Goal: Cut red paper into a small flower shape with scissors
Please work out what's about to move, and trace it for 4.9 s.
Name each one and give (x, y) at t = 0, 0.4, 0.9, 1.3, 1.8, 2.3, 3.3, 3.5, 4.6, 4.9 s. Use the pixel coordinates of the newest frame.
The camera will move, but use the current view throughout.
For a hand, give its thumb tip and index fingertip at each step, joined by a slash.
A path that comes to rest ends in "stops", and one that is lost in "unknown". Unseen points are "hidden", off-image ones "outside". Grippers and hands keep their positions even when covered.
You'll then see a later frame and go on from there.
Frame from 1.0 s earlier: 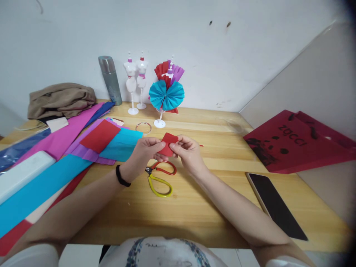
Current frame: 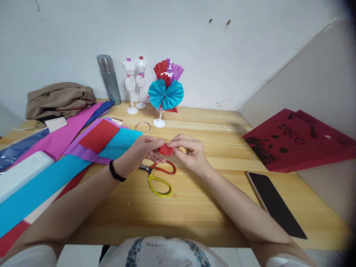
small red paper square: (166, 150) (165, 151) (165, 151) (166, 150) (166, 147) (167, 147) (153, 136) stops
scissors with red and yellow handles: (157, 175) (157, 175) (157, 175) (157, 175) (157, 175) (157, 175) (155, 176) (155, 178) (177, 145) (177, 145)
left hand: (171, 140)/(165, 151) (171, 148)/(165, 150) (171, 150)/(168, 152) (171, 152)/(167, 152) (167, 147)/(170, 147) (170, 147)/(172, 147) (165, 133)/(157, 133) stops
right hand: (170, 147)/(164, 151) (171, 148)/(163, 150) (165, 147)/(167, 150) (163, 146)/(168, 150) (165, 144)/(168, 148) (164, 146)/(169, 147) (160, 182)/(150, 166) (161, 180)/(151, 172) (170, 151)/(168, 138) (173, 149)/(168, 138)

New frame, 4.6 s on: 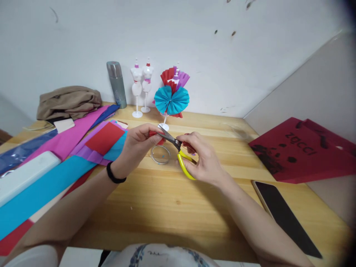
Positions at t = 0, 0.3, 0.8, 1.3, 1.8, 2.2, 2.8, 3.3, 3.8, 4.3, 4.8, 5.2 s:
small red paper square: (158, 138) (159, 139) (158, 139) (159, 139) (158, 140) (158, 140) (155, 136) (160, 142) (161, 152) (163, 147) (166, 152) (168, 153)
scissors with red and yellow handles: (182, 151) (183, 151) (184, 151) (184, 152) (183, 152) (183, 151) (178, 160) (161, 185) (164, 185) stops
left hand: (170, 136)/(165, 137) (171, 137)/(165, 136) (171, 137)/(165, 138) (171, 137)/(165, 138) (170, 137)/(165, 136) (169, 138)/(165, 138) (165, 131)/(160, 133) (173, 138)/(167, 141) (167, 153)/(167, 142) (172, 155)/(166, 152) (172, 158)/(165, 159) (172, 147)/(168, 156)
right hand: (175, 156)/(174, 143) (178, 154)/(174, 143) (178, 155)/(174, 144) (179, 155)/(174, 145) (180, 154)/(174, 144) (179, 153)/(173, 143) (169, 162)/(168, 155) (162, 181)/(161, 182) (165, 150)/(165, 149) (165, 146)/(170, 151) stops

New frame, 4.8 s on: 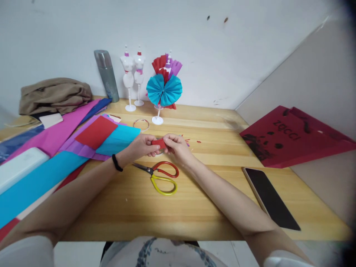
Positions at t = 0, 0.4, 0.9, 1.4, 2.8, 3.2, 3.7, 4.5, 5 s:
small red paper square: (159, 144) (161, 144) (166, 140) (165, 139) (165, 138) (164, 139) (165, 139) (163, 139) (162, 138)
left hand: (165, 149)/(159, 150) (165, 137)/(162, 148) (170, 142)/(168, 143) (167, 145)/(163, 146) (171, 137)/(166, 143) (167, 134)/(164, 143) (167, 137)/(165, 138) (168, 143)/(164, 137) (166, 140)/(165, 136)
right hand: (159, 137)/(162, 144) (161, 137)/(165, 143) (166, 131)/(168, 136) (169, 130)/(170, 133) (170, 131)/(168, 134) (170, 138)/(169, 134) (171, 140)/(168, 135) (163, 136)/(167, 134) (165, 133)/(169, 139)

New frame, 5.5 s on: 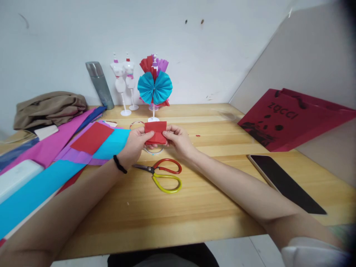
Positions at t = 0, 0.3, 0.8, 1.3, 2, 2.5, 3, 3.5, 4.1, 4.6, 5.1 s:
small red paper square: (156, 133) (156, 133) (157, 134) (158, 134) (157, 137) (156, 136) (138, 118) (128, 111) (126, 108) (130, 96) (137, 104)
scissors with red and yellow handles: (160, 174) (160, 174) (160, 174) (160, 174) (160, 174) (160, 174) (157, 175) (164, 171) (170, 128) (162, 124) (160, 127)
left hand: (161, 132)/(158, 133) (161, 131)/(158, 133) (165, 136)/(159, 137) (164, 139)/(159, 141) (156, 141)/(156, 141) (163, 138)/(157, 141) (146, 118)/(141, 122) (136, 109)/(130, 115) (134, 107)/(130, 113) (138, 94)/(133, 101) (143, 104)/(140, 108)
right hand: (159, 132)/(163, 134) (159, 131)/(163, 132) (160, 130)/(165, 134) (160, 129)/(167, 135) (160, 134)/(164, 134) (159, 131)/(165, 135) (165, 177)/(157, 170) (171, 175)/(155, 167) (166, 132)/(164, 134) (149, 125)/(154, 133) (148, 127)/(153, 134)

